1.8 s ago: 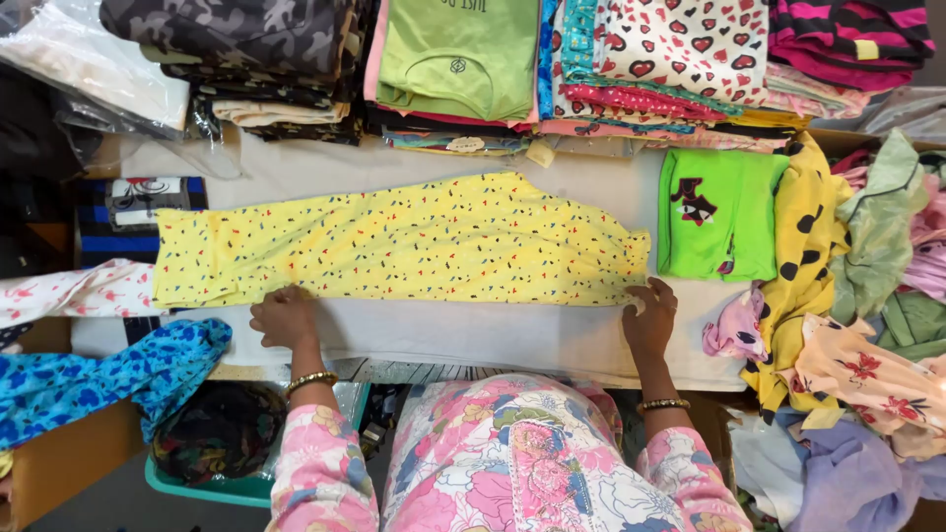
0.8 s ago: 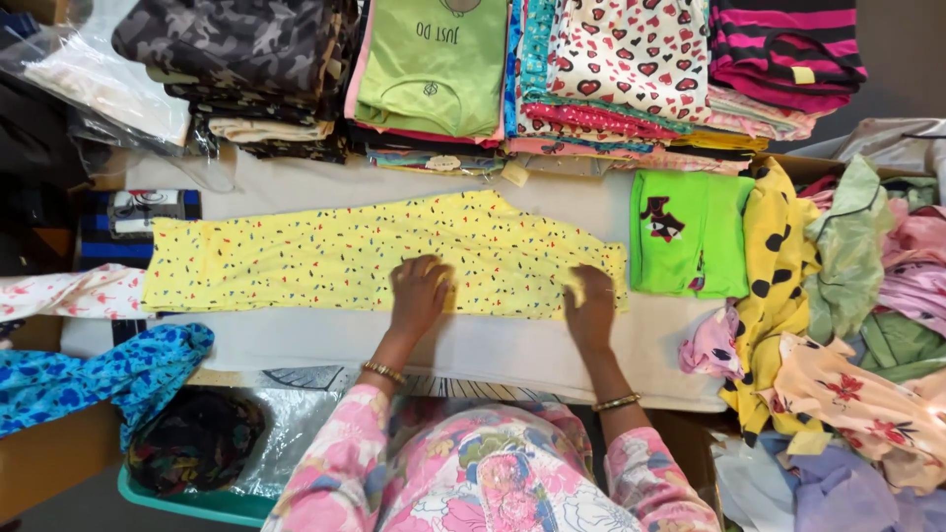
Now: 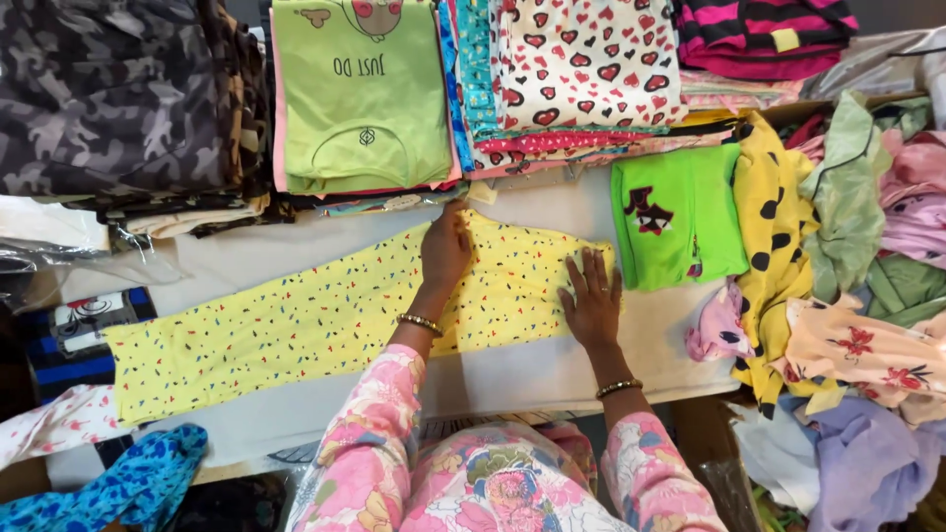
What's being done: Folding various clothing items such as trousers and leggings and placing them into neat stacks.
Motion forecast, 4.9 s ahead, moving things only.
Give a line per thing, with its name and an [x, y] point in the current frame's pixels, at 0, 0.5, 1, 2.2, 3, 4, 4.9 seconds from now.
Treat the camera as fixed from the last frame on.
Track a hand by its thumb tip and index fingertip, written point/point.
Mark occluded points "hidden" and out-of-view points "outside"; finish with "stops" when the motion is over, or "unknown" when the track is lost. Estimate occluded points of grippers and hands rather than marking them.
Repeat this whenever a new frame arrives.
yellow speckled trousers: [377, 307] [383, 307] [382, 304] [498, 280] [483, 282] [357, 313] [457, 317]
left hand: [461, 227]/[460, 208] [453, 352]/[452, 315] [345, 363]/[303, 360] [278, 351]/[272, 344] [312, 342]/[318, 332] outside [491, 368]/[491, 344]
right hand: [561, 289]/[569, 256] [517, 308]/[521, 275] [598, 306]/[633, 285] [490, 357]/[485, 325] [733, 284]/[729, 289] [721, 280]/[754, 253] [536, 304]/[521, 298]

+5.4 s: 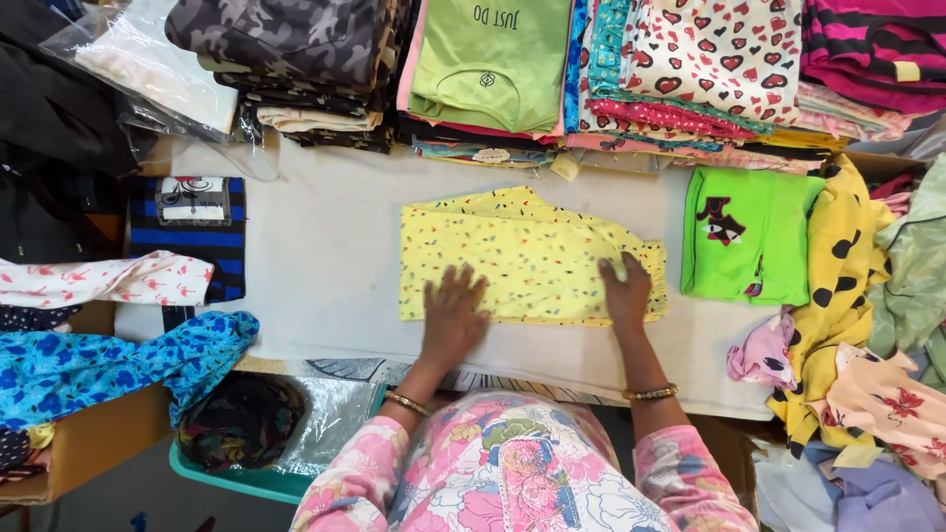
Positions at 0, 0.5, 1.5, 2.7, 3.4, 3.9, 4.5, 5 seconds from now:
yellow speckled trousers: [525, 262] [528, 258] [528, 261] [528, 259] [573, 265] [599, 257] [610, 242] [556, 260]
left hand: [489, 316]/[486, 282] [493, 297]/[490, 262] [479, 253]/[472, 216] [431, 261]/[415, 229] [523, 265]/[503, 230] [612, 315]/[618, 280] [545, 311]/[545, 281] [469, 282]/[487, 283]
right hand: [602, 260]/[615, 253] [613, 266]/[632, 246] [550, 259]/[569, 223] [597, 267]/[615, 236] [591, 302]/[596, 283] [636, 278]/[639, 276] [641, 261]/[651, 245] [553, 365]/[548, 313]

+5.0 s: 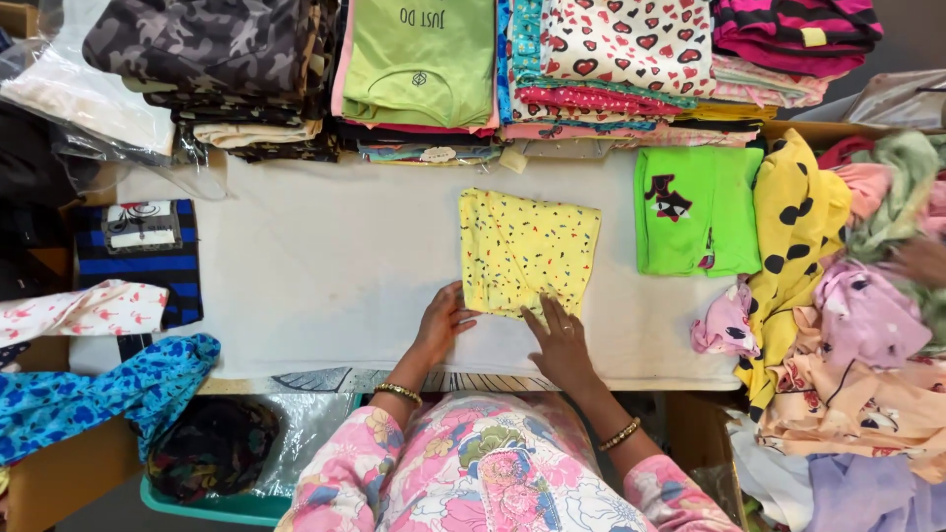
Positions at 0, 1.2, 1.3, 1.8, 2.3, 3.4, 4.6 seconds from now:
yellow speckled trousers: [528, 254] [534, 250] [533, 251] [530, 248] [528, 249] [543, 252] outside
left hand: [444, 284]/[464, 284] [527, 255]/[540, 232] [545, 236]/[548, 203] [520, 248]/[512, 212] [521, 250]/[509, 213] [510, 275]/[495, 253] [634, 34]/outside
right hand: [534, 358]/[524, 307] [550, 259]/[547, 232] [537, 248]/[542, 217] [534, 250]/[553, 216] [533, 250]/[552, 215] [564, 281]/[576, 265] [745, 44]/[786, 3]

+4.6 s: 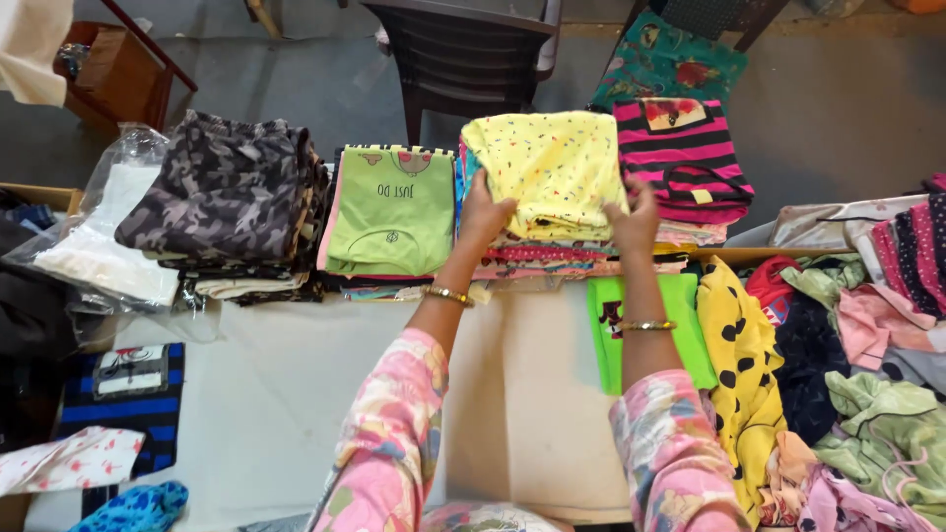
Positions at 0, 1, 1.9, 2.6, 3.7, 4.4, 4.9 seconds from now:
yellow speckled trousers: [547, 174] [543, 173] [516, 192] stops
white trousers with pink print: [71, 461] [71, 461] [71, 461] [71, 461] outside [418, 392] [488, 431]
left hand: [519, 201]/[495, 161] [576, 208]/[554, 148] [435, 403]/[429, 358] [252, 439]/[242, 423] outside [488, 486]/[503, 478] [395, 530]/[415, 480]
right hand: [605, 204]/[627, 177] [542, 197]/[570, 151] [530, 365]/[552, 332] [468, 397]/[472, 364] [426, 417]/[430, 364] [467, 369]/[474, 342] [540, 362]/[556, 330]

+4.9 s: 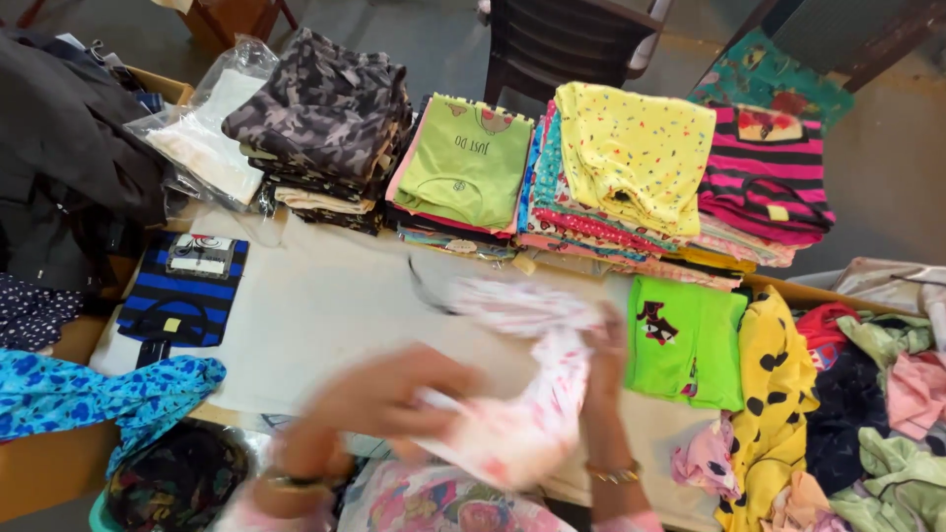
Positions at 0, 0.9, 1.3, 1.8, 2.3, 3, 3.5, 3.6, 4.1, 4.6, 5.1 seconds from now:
white trousers with pink print: [540, 369] [432, 298] [434, 310] [432, 300] [416, 332] [416, 334] [430, 336] [434, 334] [427, 356] [437, 354] [425, 347]
left hand: [451, 426]/[473, 390] [368, 310]/[346, 264] [366, 298]/[336, 260] [270, 264]/[268, 259] [218, 281]/[224, 282] [307, 378]/[299, 371] [256, 331]/[262, 334] [228, 336]/[234, 340] [276, 332]/[258, 311] [308, 308]/[297, 294] [269, 345]/[267, 340]
right hand: [581, 333]/[602, 307] [571, 391]/[613, 370] [642, 385]/[664, 372] [674, 387]/[685, 369] [638, 342]/[657, 318] [584, 391]/[603, 363] [619, 400]/[631, 378] [629, 409]/[641, 386] [616, 365]/[622, 355] [610, 330]/[616, 311] [638, 375]/[630, 365]

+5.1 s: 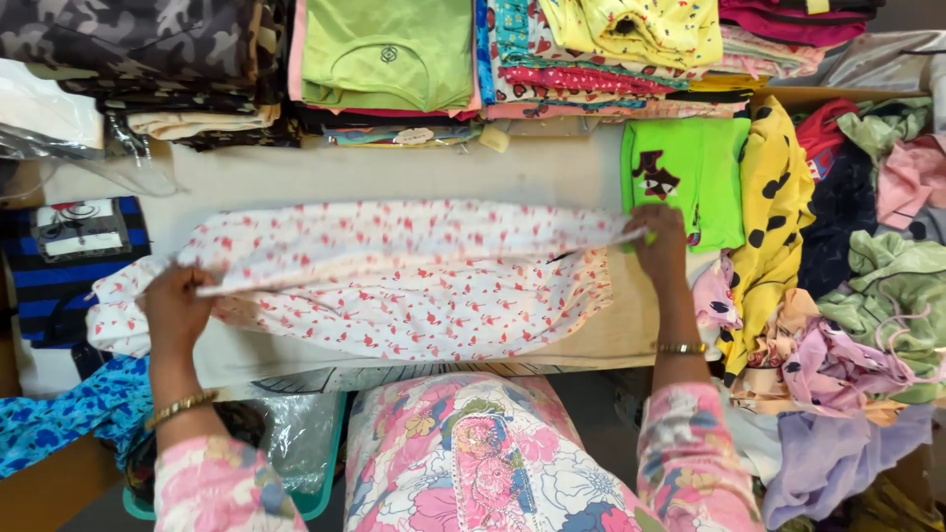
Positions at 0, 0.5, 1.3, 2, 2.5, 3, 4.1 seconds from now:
white trousers with pink print: [399, 278] [391, 295] [391, 288] [421, 236] [450, 215] [461, 229] [449, 246]
left hand: [212, 289]/[208, 285] [248, 345]/[246, 336] [407, 341]/[404, 325] [324, 294]/[321, 283] [213, 269]/[221, 262] [241, 315]/[241, 309] [250, 305]/[240, 303]
right hand: [637, 237]/[629, 229] [598, 282]/[608, 286] [600, 269]/[599, 276] [685, 186]/[681, 194] [796, 130]/[782, 128] [795, 166]/[787, 168] [745, 194]/[744, 198]

